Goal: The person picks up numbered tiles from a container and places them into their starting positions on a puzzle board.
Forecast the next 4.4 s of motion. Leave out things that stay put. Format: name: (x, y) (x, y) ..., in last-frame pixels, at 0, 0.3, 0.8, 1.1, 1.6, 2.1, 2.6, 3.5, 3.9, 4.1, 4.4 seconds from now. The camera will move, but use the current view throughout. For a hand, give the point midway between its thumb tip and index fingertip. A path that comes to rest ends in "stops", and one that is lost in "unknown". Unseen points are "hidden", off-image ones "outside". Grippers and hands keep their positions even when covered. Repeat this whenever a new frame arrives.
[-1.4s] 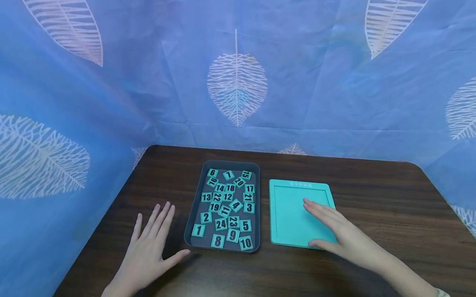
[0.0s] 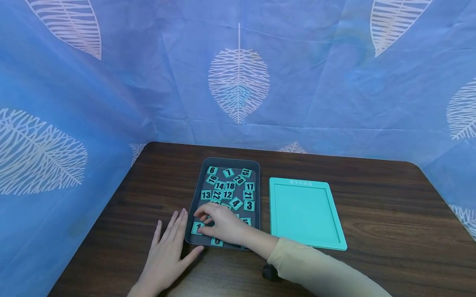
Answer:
teal number 1 tile: (198, 228) (198, 228) (198, 230) (197, 231) (197, 233) (207, 221) (245, 197) (278, 187) stops
right hand: (202, 223) (200, 224) (202, 229) (201, 231) (202, 233) (212, 221) (249, 197) (284, 186) stops

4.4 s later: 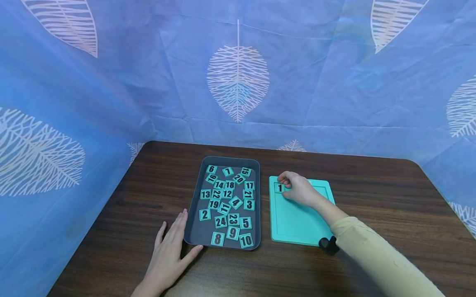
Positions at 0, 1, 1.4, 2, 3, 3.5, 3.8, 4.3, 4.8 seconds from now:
teal number 2 tile: (205, 214) (205, 214) (205, 214) (205, 214) (205, 216) (205, 219) (206, 217) (234, 196) (270, 185)
right hand: (286, 187) (289, 189) (286, 188) (226, 201) (209, 215) (209, 220) (210, 218) (237, 197) (274, 186)

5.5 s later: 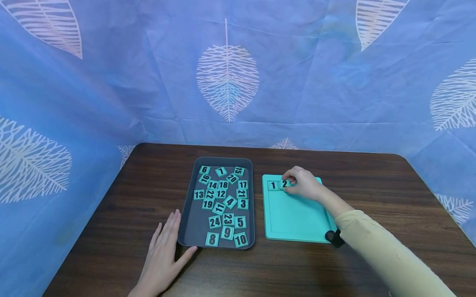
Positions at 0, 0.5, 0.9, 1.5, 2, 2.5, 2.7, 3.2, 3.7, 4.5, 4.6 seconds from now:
right hand: (289, 185) (291, 186) (290, 187) (288, 187) (288, 186) (278, 182) (272, 182) (264, 181) (250, 192) (241, 203) (241, 203)

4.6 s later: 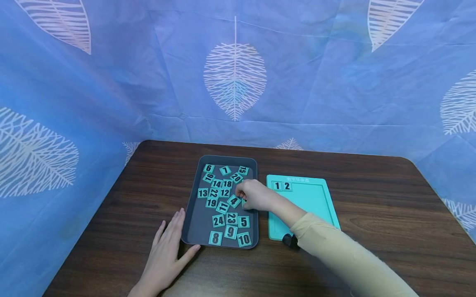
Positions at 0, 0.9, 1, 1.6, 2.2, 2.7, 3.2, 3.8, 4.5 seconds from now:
teal number 3 tile: (244, 203) (245, 205) (245, 204) (244, 201) (274, 184) (299, 183) (300, 187) (298, 186) hidden
right hand: (246, 203) (248, 206) (249, 207) (246, 203) (277, 185) (302, 184) (303, 187) (302, 188) (269, 187)

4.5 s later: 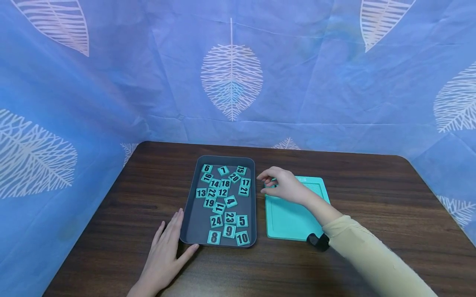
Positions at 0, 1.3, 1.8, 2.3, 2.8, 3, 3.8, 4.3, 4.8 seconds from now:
teal number 4 tile: (231, 201) (232, 200) (231, 202) (248, 189) (292, 180) (302, 182) (305, 186) stops
right hand: (266, 186) (236, 201) (233, 204) (251, 189) (296, 181) (304, 182) (308, 186) stops

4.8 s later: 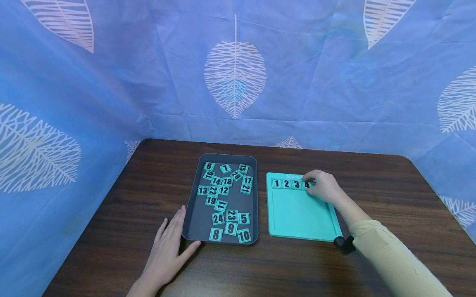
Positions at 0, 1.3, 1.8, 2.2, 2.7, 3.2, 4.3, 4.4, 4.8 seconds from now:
teal number 5 tile: (244, 218) (244, 218) (243, 218) (243, 218) (240, 212) (263, 194) (318, 186) stops
right hand: (310, 185) (253, 203) (244, 218) (246, 219) (242, 212) (266, 195) (320, 186) stops

